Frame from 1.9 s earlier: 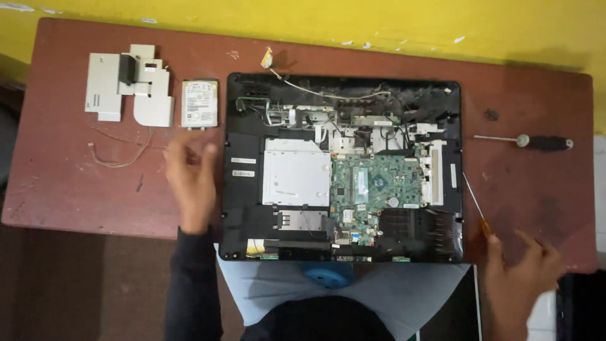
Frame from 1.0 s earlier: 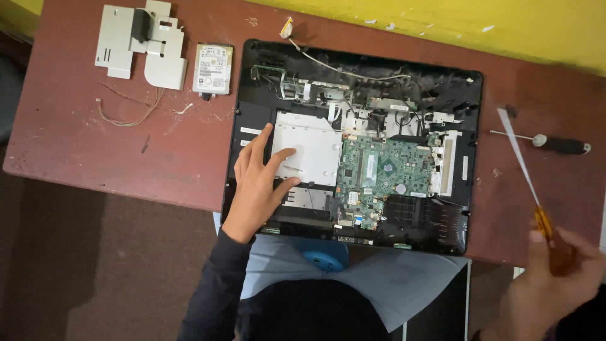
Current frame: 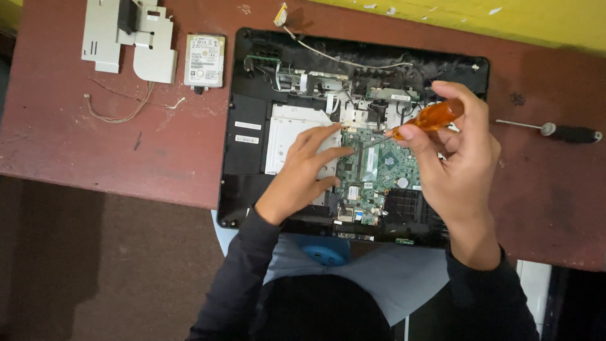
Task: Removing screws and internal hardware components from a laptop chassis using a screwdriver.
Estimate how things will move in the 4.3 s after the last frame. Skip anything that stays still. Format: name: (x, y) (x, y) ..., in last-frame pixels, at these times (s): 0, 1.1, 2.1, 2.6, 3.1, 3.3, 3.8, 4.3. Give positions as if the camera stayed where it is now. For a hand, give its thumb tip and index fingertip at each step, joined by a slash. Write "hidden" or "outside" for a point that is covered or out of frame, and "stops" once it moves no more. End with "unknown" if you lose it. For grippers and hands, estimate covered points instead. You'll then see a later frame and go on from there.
orange-handled screwdriver: (417, 124) (401, 124) (391, 130) (387, 140) (391, 128) (381, 141) (368, 135) (370, 143)
left hand: (336, 180)/(351, 150) (335, 176)/(350, 150) (336, 174)/(346, 146) (338, 174)/(344, 139) stops
right hand: (405, 128)/(437, 91) (384, 133)/(410, 100) (374, 138)/(392, 110) (364, 145)/(387, 129) (376, 140)/(382, 109) (377, 157)/(369, 120) (377, 137)/(343, 115) (381, 138)/(364, 137)

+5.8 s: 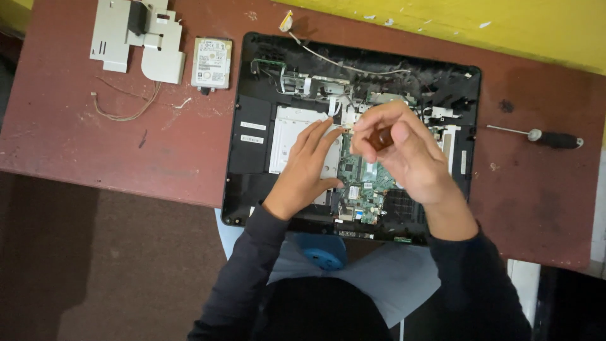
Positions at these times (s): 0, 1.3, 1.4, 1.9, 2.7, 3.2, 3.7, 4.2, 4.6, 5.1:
orange-handled screwdriver: (380, 138) (384, 133) (389, 133) (366, 140) (371, 129) (387, 127) (385, 137) (378, 135) (378, 137) (389, 137)
left hand: (343, 185)/(343, 131) (343, 186)/(344, 131) (344, 186)/(344, 132) (346, 185)/(341, 134) (343, 178)/(337, 135) (342, 178)/(338, 133) (344, 177)/(339, 134) (345, 174)/(340, 135) (341, 171)/(337, 131) (339, 169)/(338, 131)
right hand: (399, 132)/(361, 129) (405, 129)/(359, 120) (408, 124)/(365, 117) (379, 139)/(346, 146) (390, 133)/(345, 124) (395, 134)/(383, 120) (410, 131)/(369, 113) (392, 138)/(350, 142) (389, 146)/(364, 129) (427, 123)/(372, 120)

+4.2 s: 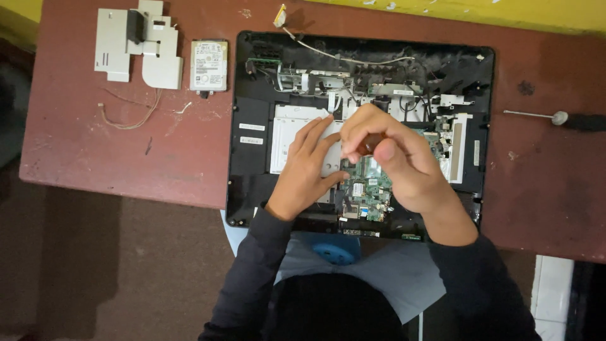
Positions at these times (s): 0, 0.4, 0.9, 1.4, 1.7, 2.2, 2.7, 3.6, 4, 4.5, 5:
orange-handled screwdriver: (370, 144) (371, 145) (384, 144) (367, 143) (372, 141) (368, 135) (382, 141) (361, 142) (359, 144) (354, 142) (356, 134)
left hand: (350, 174)/(343, 136) (347, 172)/(340, 132) (344, 170)/(342, 131) (346, 169)/(342, 131) (346, 170)/(342, 131) (345, 168)/(341, 131) (343, 163)/(340, 141) (338, 149)/(344, 147) (340, 150)/(342, 149) stops
right hand: (383, 148)/(344, 151) (381, 155)/(358, 136) (423, 128)/(366, 126) (391, 136)/(359, 139) (401, 132)/(346, 140) (389, 130)/(338, 128) (387, 152)/(364, 136) (358, 171)/(338, 131) (341, 157)/(350, 98) (344, 159)/(344, 125) (355, 153)/(360, 99)

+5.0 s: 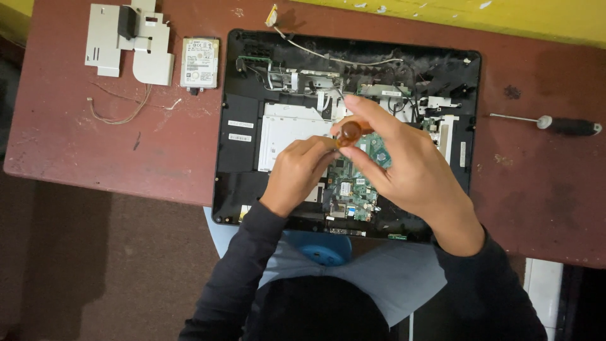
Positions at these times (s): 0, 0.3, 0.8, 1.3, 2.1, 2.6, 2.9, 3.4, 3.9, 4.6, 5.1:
orange-handled screwdriver: (347, 134) (346, 140) (349, 137) (351, 136) (363, 122) (366, 127) (371, 123) (378, 120) (409, 119) (473, 165) (552, 265)
tiny screw: hidden hidden hidden hidden hidden hidden hidden hidden hidden (340, 159) (342, 145)
left hand: (336, 153)/(337, 147) (335, 154)/(338, 146) (334, 153)/(334, 150) (340, 156)/(331, 149) (338, 169)/(331, 143) (337, 168)/(329, 144) (337, 169)/(330, 144) (338, 169)/(331, 144) (338, 163)/(332, 146) (336, 161)/(334, 160) (327, 153)/(340, 146)
right hand: (346, 152)/(351, 99) (343, 155)/(340, 113) (337, 154)/(357, 91) (342, 150)/(347, 113) (353, 140)/(362, 96) (355, 137)/(367, 98) (360, 134)/(375, 96) (366, 133)/(384, 91) (397, 126)/(427, 86) (479, 171)/(513, 152) (566, 277)/(579, 286)

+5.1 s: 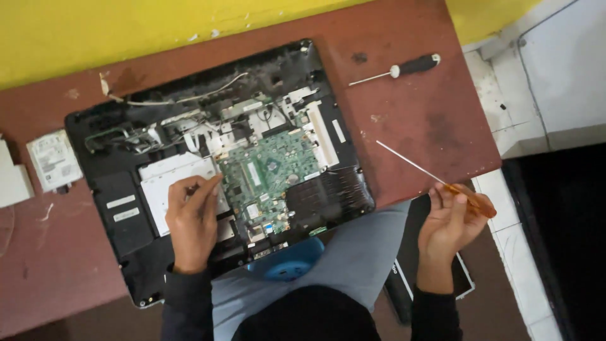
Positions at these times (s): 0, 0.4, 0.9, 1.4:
orange-handled screwdriver: (452, 189) (464, 158) (479, 149) (486, 153)
tiny screw: (222, 175) (274, 170) (393, 108) hidden
left hand: (212, 189)/(219, 177) (257, 179)/(271, 169) (393, 105)/(388, 106) (393, 95)/(407, 90)
right hand: (463, 193)/(477, 196) (478, 168)/(488, 168) (493, 161)/(501, 164) (493, 162)/(504, 166)

